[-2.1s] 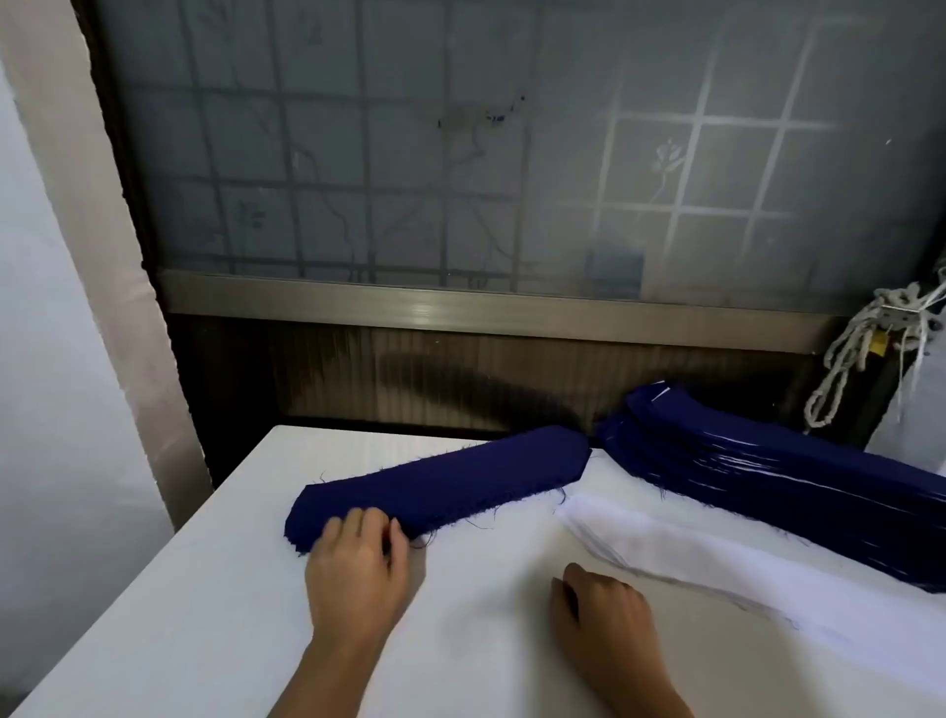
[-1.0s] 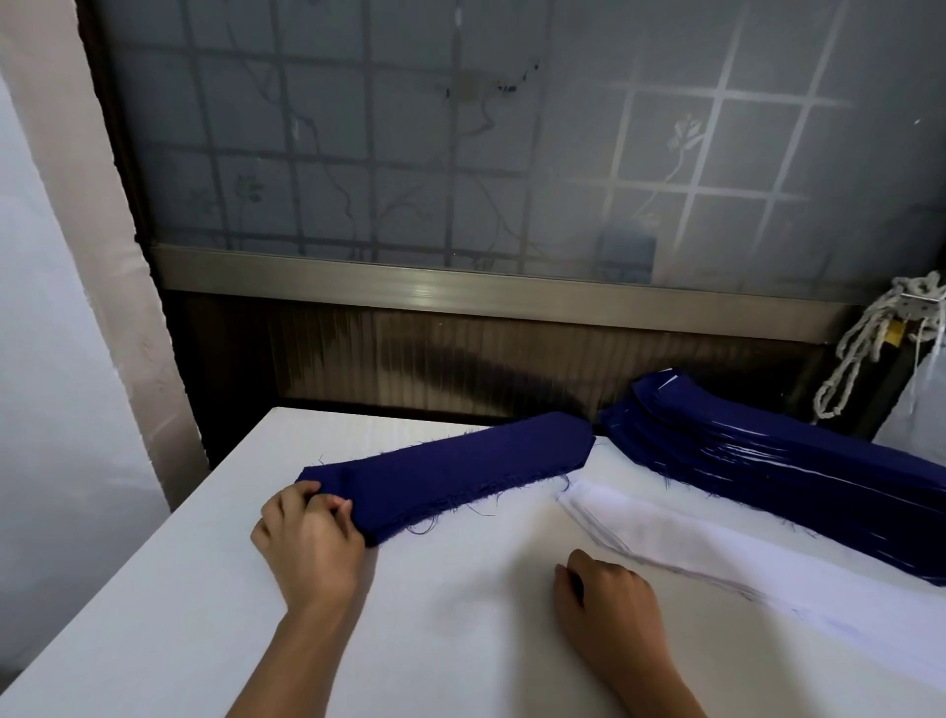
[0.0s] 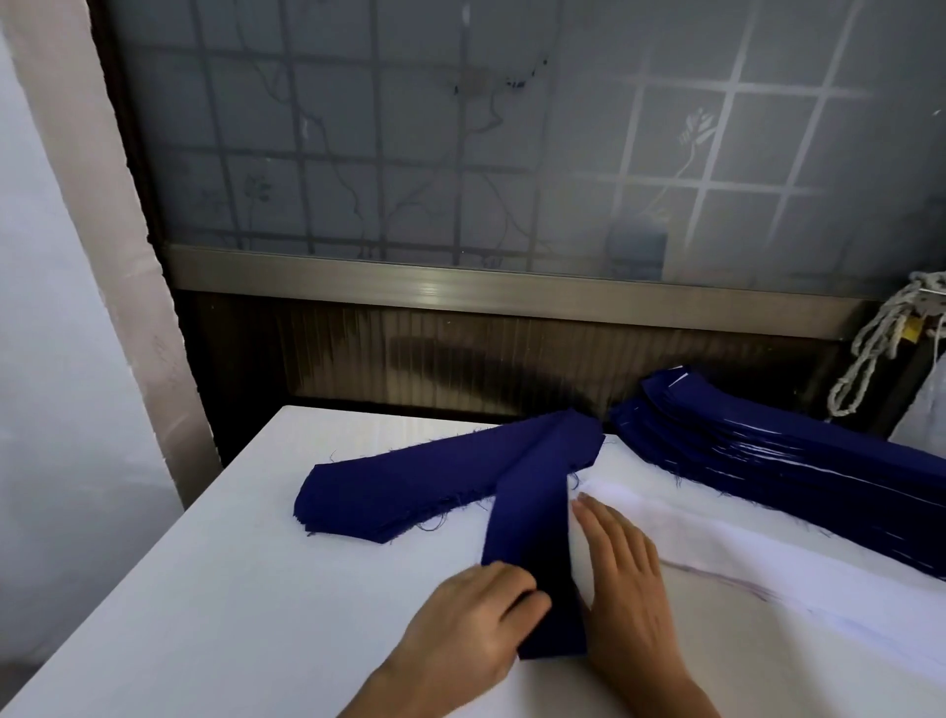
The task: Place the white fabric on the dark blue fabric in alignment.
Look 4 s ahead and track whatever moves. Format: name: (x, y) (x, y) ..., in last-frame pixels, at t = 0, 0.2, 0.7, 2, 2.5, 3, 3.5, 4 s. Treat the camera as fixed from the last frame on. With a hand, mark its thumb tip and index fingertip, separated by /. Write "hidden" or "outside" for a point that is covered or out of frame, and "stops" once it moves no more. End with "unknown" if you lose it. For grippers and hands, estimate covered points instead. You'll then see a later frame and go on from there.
dark blue fabric piece: (529, 536) (568, 512) (515, 594) (577, 664) (593, 717) stops
white fabric piece: hidden hidden hidden (779, 565) (792, 554) (641, 625) (567, 597) (564, 603)
left hand: (510, 628)/(539, 598) (492, 583)/(509, 554) (344, 534)/(351, 527) (399, 595)/(400, 595) (400, 592)/(404, 586) (474, 562)/(457, 609) (412, 556)/(391, 597) (370, 546)/(371, 568)
right hand: (573, 579)/(573, 504) (562, 582)/(555, 570) (672, 585)/(665, 565) (659, 521)/(651, 530) (662, 501)/(659, 515) (500, 598)/(489, 599) (607, 603)/(585, 562) (753, 622)/(748, 585)

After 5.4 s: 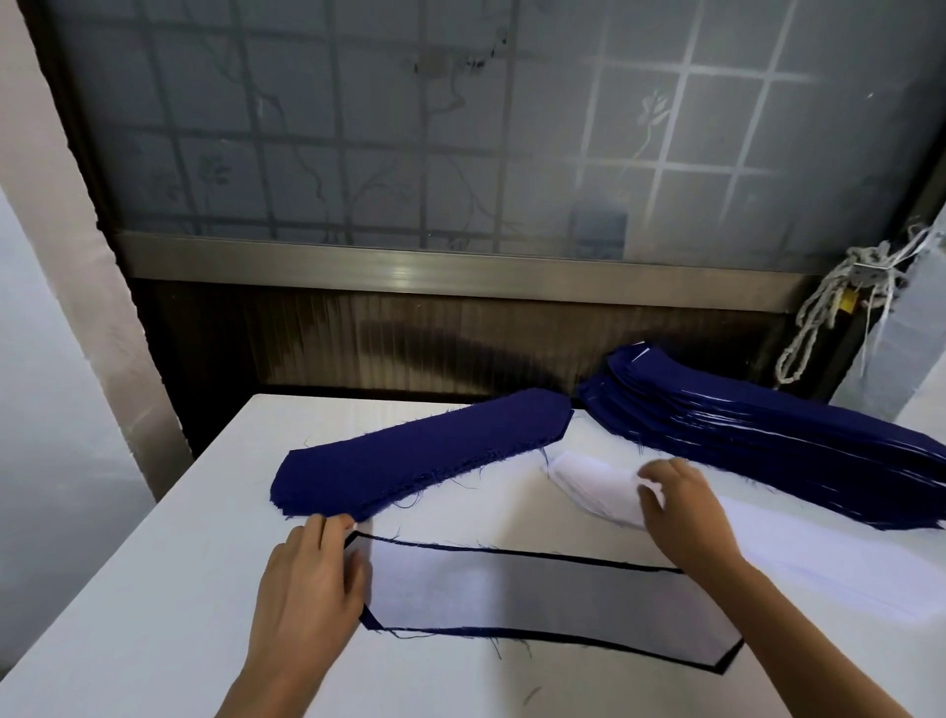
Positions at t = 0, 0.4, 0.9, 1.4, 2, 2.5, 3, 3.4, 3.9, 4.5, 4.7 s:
white fabric piece: hidden (739, 532) (740, 530) (744, 521) (588, 599) (532, 591) (540, 601) (541, 603) (542, 597) (545, 605) (545, 605)
left hand: (353, 571)/(350, 543) (354, 553)/(348, 561) (353, 559)/(349, 562) (353, 560)/(350, 567) (388, 546)/(394, 598) (384, 552)/(360, 589) (359, 556)/(346, 584) (355, 556)/(335, 586) (362, 550)/(354, 556) (332, 476)/(315, 464) (331, 461)/(317, 466)
right hand: (643, 488)/(639, 473) (600, 483)/(593, 471) (629, 477)/(621, 487) (640, 473)/(630, 480) (463, 583)/(445, 564) (561, 579)/(531, 530) (726, 604)/(707, 567) (732, 619)/(720, 576) (729, 598)/(721, 564) (736, 622)/(736, 617) (735, 619)/(739, 622)

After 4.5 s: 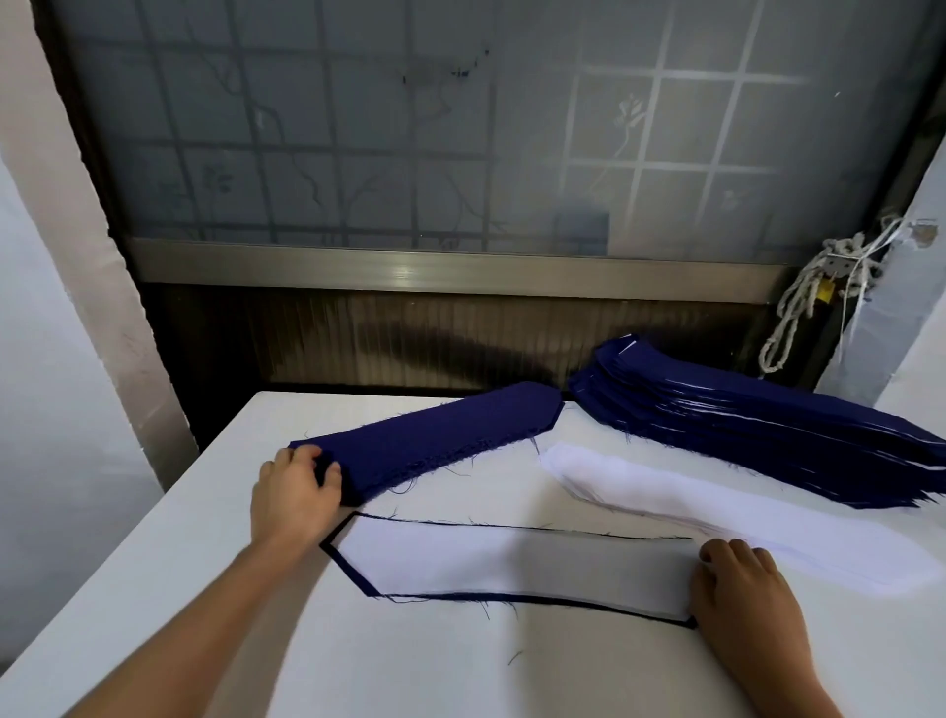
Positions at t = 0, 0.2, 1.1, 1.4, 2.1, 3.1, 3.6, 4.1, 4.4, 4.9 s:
dark blue fabric piece: (421, 440) (425, 439) (431, 440) (440, 436) (521, 547) (535, 538) (530, 567) stops
left hand: (330, 463)/(315, 452) (329, 450)/(316, 455) (339, 464)/(333, 419) (384, 481)/(390, 473) (394, 524)/(413, 509) (362, 507)/(362, 514) (364, 516)/(363, 531) (360, 506)/(354, 525) (361, 510)/(354, 534) (353, 518)/(348, 533)
right hand: (712, 593)/(711, 588) (711, 590)/(714, 592) (712, 593)/(713, 591) (715, 580)/(719, 570) (624, 551)/(612, 549) (730, 532)/(759, 515) (747, 552)/(735, 535) (713, 557)/(713, 515) (725, 550)/(721, 538) (721, 562)/(715, 552)

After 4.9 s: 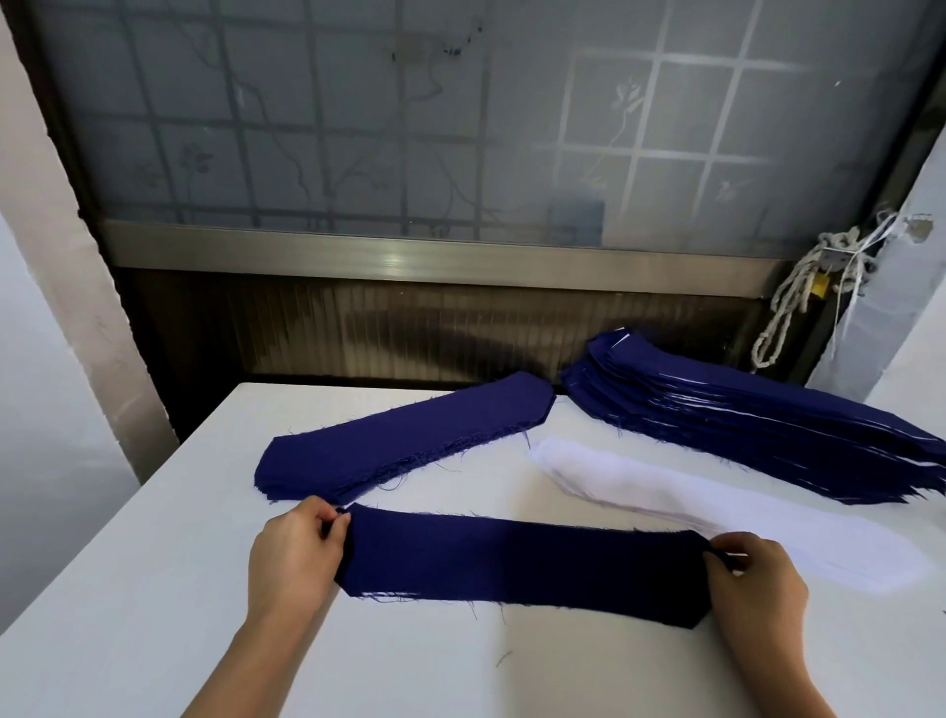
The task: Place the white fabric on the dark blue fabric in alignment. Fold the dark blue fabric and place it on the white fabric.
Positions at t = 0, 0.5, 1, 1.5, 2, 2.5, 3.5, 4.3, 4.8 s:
dark blue fabric piece: (520, 563) (516, 565) (315, 594) (265, 595) (245, 595) (245, 474) stops
stack of white fabric pieces: (717, 505) (717, 505) (717, 505) (717, 505) (717, 505) (717, 505) (705, 485) (718, 496) (718, 496)
left hand: (337, 514)/(332, 530) (424, 584)/(413, 564) (235, 506)/(217, 543) (244, 476)/(193, 460) (244, 481)/(218, 453) (383, 481)/(366, 423) (399, 473)/(386, 430) (391, 479)/(364, 452) (330, 472)/(327, 479)
right hand: (713, 559)/(707, 549) (669, 580)/(659, 562) (445, 717)/(438, 666) (366, 672)/(323, 697) (365, 673)/(312, 697) (528, 562)/(526, 531) (568, 488)/(595, 454) (572, 485)/(604, 454) (581, 485)/(615, 456)

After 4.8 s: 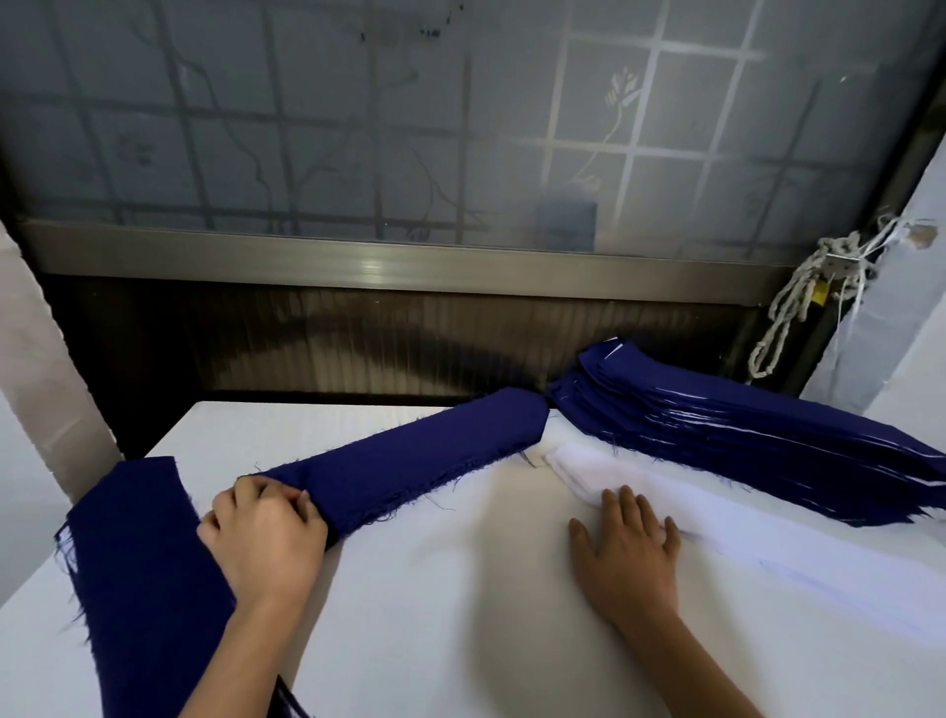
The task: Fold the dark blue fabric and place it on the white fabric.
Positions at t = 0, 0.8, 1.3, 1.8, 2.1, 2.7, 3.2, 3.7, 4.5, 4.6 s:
stack of dark blue fabric pieces: (383, 469) (374, 461) (385, 470) (390, 464) (403, 481) (452, 521) (461, 489) (418, 458) stops
stack of white fabric pieces: (742, 531) (742, 531) (742, 531) (742, 531) (742, 531) (720, 512) (696, 499) (703, 496) stops
left hand: (296, 510)/(292, 518) (299, 494)/(273, 455) (472, 472)/(430, 418) (430, 476)/(423, 433) (405, 512)/(421, 461) (454, 503)/(463, 474) (481, 475)/(477, 449) (445, 447)/(434, 424) (363, 479)/(363, 485) (379, 498)/(384, 501)
right hand: (578, 517)/(613, 481) (586, 532)/(611, 506) (578, 517)/(612, 480) (582, 515)/(618, 481) (592, 516)/(626, 487) (638, 507)/(622, 479) (573, 461)/(568, 447) (636, 494)/(633, 466) (650, 510)/(664, 494) (661, 512)/(671, 507)

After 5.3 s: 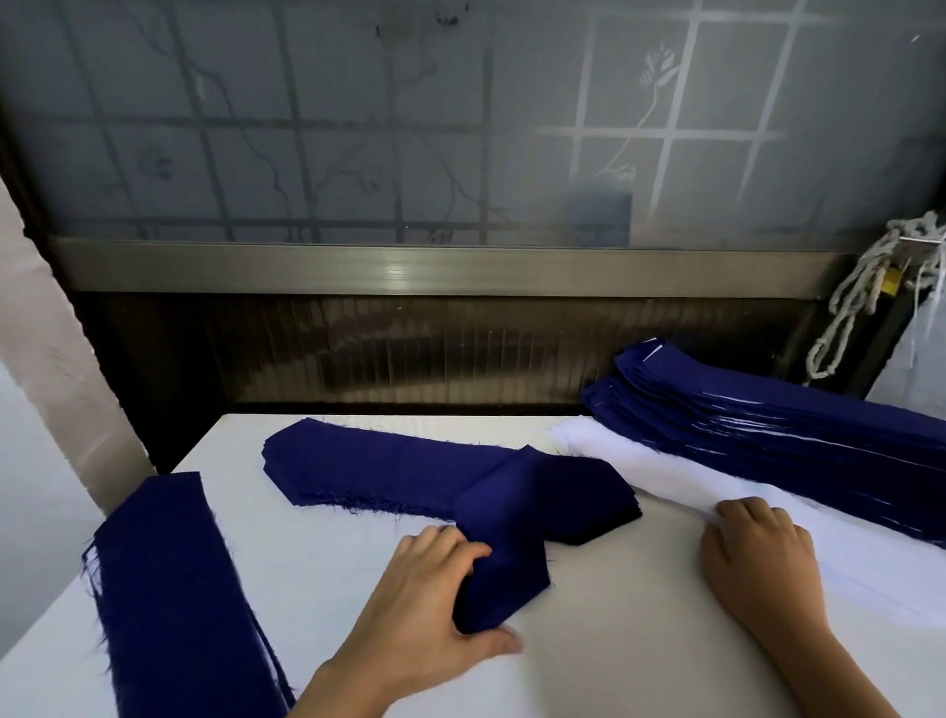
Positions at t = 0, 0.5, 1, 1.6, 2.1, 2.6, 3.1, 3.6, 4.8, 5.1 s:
dark blue fabric piece: (510, 533) (532, 593) (543, 597) (534, 571) (549, 587) (543, 623) (535, 620) stops
white fabric piece: hidden hidden hidden hidden hidden hidden (766, 499) (660, 532) (565, 606) (568, 606)
left hand: (526, 641)/(498, 562) (514, 650)/(507, 609) (534, 675)/(515, 656) (485, 574)/(463, 582) (397, 559)/(389, 540) (381, 566)/(391, 538) (418, 537)/(419, 532) (462, 577)/(466, 571) (403, 576)/(429, 530) (446, 552)/(463, 514)
right hand: (727, 543)/(732, 537) (512, 659)/(510, 560) (546, 602)/(520, 572) (537, 629)/(538, 559) (655, 561)/(657, 516) (705, 532)/(716, 507) (740, 529)/(741, 536) (656, 533)/(657, 558) (605, 660)/(562, 612) (602, 632)/(570, 609)

